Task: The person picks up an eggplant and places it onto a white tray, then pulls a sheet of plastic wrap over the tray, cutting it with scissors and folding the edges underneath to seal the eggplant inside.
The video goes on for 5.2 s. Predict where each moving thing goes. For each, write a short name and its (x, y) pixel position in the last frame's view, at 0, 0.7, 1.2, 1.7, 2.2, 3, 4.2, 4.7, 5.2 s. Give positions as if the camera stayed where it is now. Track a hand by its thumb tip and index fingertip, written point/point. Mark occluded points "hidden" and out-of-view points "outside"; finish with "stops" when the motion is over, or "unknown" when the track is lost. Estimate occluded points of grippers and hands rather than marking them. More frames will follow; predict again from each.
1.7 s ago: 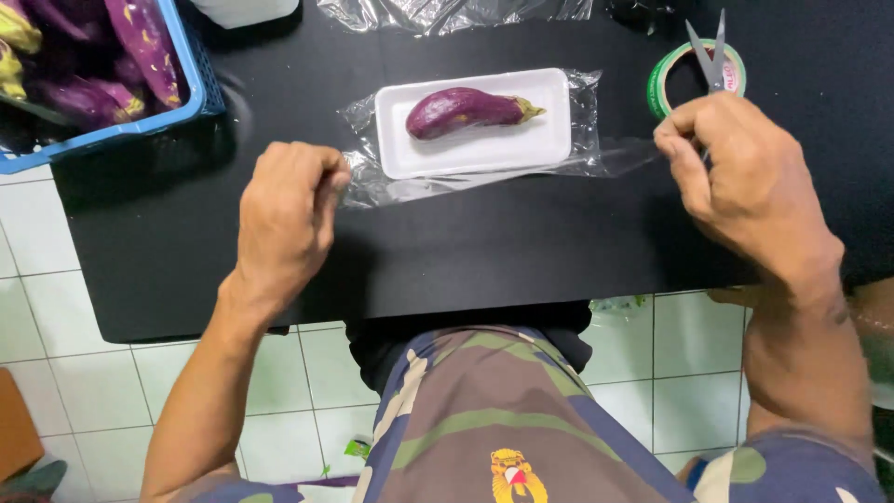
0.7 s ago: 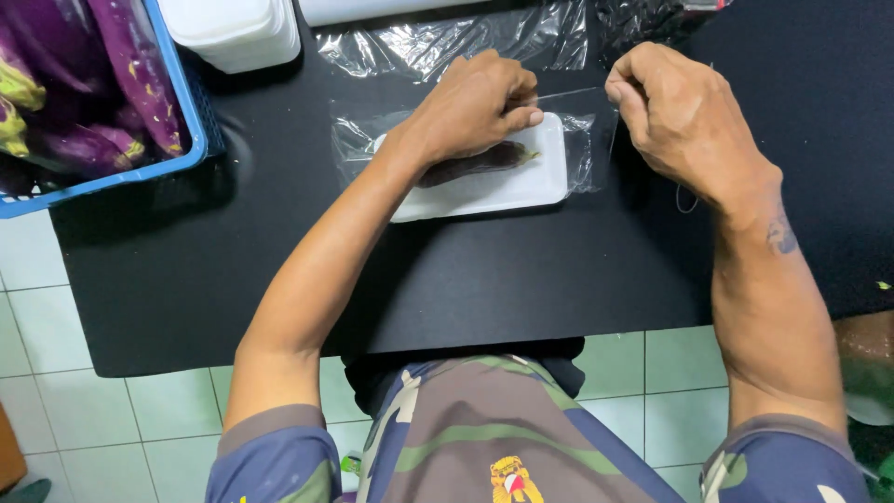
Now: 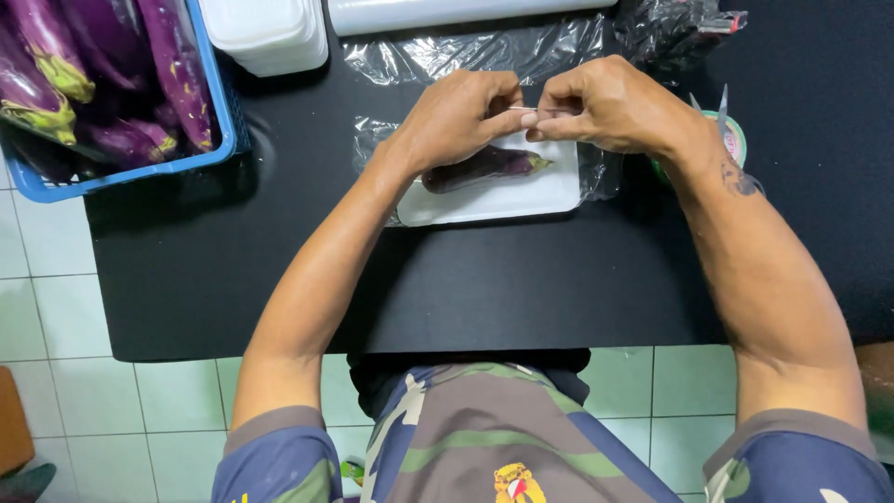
white foam tray: (486, 173) (486, 173) (495, 140) (492, 203) (494, 205) (490, 206) (504, 221) (495, 215) (495, 217)
small purple eggplant: (482, 166) (482, 166) (490, 143) (496, 218) hidden hidden hidden hidden hidden
clear plastic wrap sheet: (489, 156) (484, 156) (495, 142) (493, 213) (494, 209) (491, 204) (504, 221) (495, 215) (495, 217)
left hand: (531, 119)/(503, 124) (440, 126)/(409, 138) (446, 122)/(415, 137) (453, 221)/(427, 221) (449, 206)/(422, 212) (448, 187)/(427, 189) (499, 211)/(485, 210) (484, 217)/(486, 183) (524, 230)/(514, 189)
right hand: (533, 138)/(552, 132) (524, 126)/(544, 131) (550, 125)/(568, 126) (554, 218)/(566, 215) (559, 207)/(570, 210) (550, 198)/(565, 207) (539, 226)/(556, 237) stops

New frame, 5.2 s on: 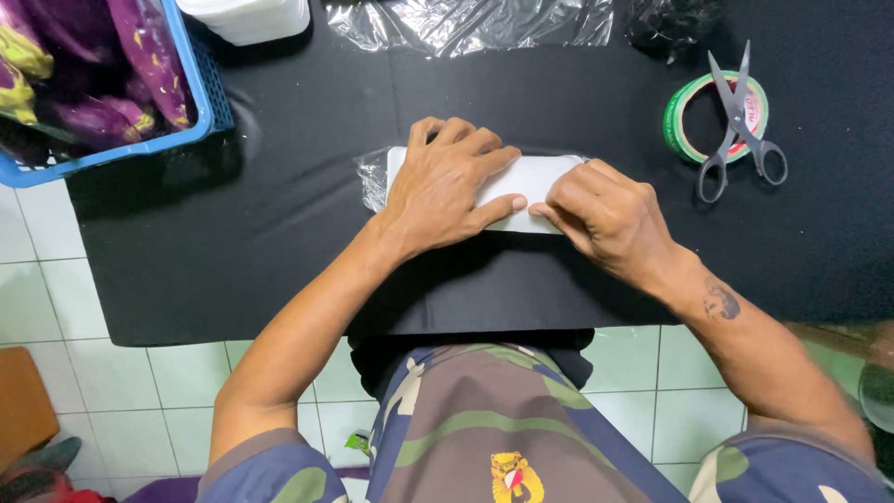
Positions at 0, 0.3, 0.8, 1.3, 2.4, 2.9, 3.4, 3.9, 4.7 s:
white foam tray: (494, 191) (492, 196) (485, 195) (486, 196) (483, 254) (487, 247) (494, 249) (492, 252) (486, 247)
clear plastic wrap sheet: (494, 191) (492, 196) (482, 195) (483, 196) (481, 257) (491, 242) (493, 250) (492, 249) (485, 248)
left hand: (525, 205)/(515, 161) (524, 212)/(515, 167) (523, 209)/(515, 163) (517, 224)/(572, 173) (442, 209)/(531, 214) (441, 202)/(541, 216) (459, 206)/(541, 211) (460, 208)/(541, 216) (451, 191)/(537, 223)
right hand: (536, 203)/(560, 218) (536, 197)/(564, 206) (642, 142)/(639, 147) (644, 176)/(641, 174) (556, 140)/(565, 156) (592, 118)/(585, 115) (577, 175)/(585, 164) (538, 163)/(538, 142) (536, 129)/(537, 141)

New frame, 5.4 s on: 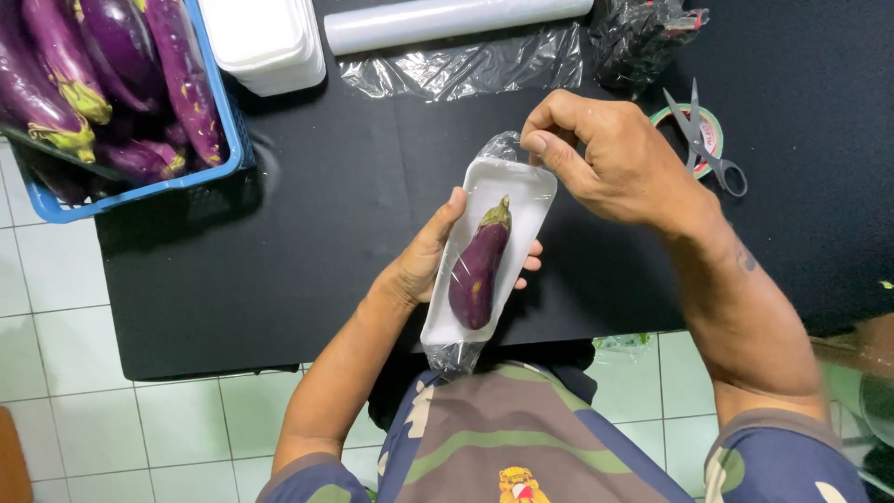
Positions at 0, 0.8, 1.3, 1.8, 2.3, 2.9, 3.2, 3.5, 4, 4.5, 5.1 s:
white foam tray: (489, 251) (506, 281) (502, 281) (491, 236) (487, 203) (455, 185) (469, 167) (486, 231) (476, 243) (487, 254) (509, 278)
small purple eggplant: (478, 268) (487, 303) (487, 302) (479, 257) (483, 219) (455, 200) (477, 181) (489, 239) (477, 258) (485, 269) (507, 292)
clear plastic wrap sheet: (489, 251) (505, 277) (500, 281) (489, 243) (486, 210) (458, 193) (474, 175) (496, 233) (484, 233) (493, 246) (516, 270)
left hand: (459, 191)/(535, 231) (491, 271)/(546, 269) (497, 256)/(546, 265) (470, 185)/(534, 209) (472, 110)/(488, 114) (391, 103)/(404, 134) (356, 115)/(405, 132) (381, 146)/(470, 218) (446, 238)/(523, 230) (460, 263)/(521, 228) (487, 295)/(542, 242)
right hand: (526, 146)/(528, 149) (517, 174)/(526, 195) (505, 213)/(511, 223) (567, 147)/(523, 146) (558, 108)/(508, 133) (509, 182)/(483, 176) (525, 173)/(502, 167) (524, 191)/(498, 203) (612, 115)/(589, 116) (558, 153)/(565, 164) (571, 156)/(573, 174)

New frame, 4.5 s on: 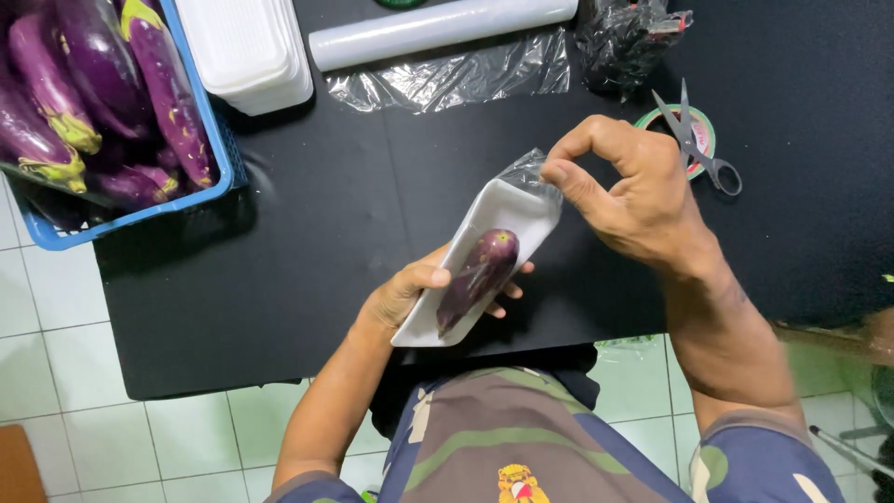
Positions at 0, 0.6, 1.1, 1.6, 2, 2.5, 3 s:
white foam tray: (478, 265) (501, 289) (511, 306) (526, 334) (538, 317) (497, 230) (485, 212)
small purple eggplant: (476, 281) (499, 303) (508, 320) (523, 343) (535, 324) (501, 244) (488, 217)
clear plastic wrap sheet: (482, 258) (506, 282) (516, 296) (533, 325) (540, 314) (497, 230) (485, 212)
left hand: (449, 278)/(513, 237) (477, 308)/(533, 250) (477, 339)/(547, 274) (480, 383)/(558, 319) (505, 342)/(565, 286) (484, 213)/(504, 174) (461, 127)/(476, 149)
right hand: (542, 165)/(550, 174) (555, 167)/(558, 185) (559, 167)/(554, 193) (563, 229)/(563, 251) (541, 257)/(540, 254) (589, 156)/(529, 169) (540, 120)/(513, 158)

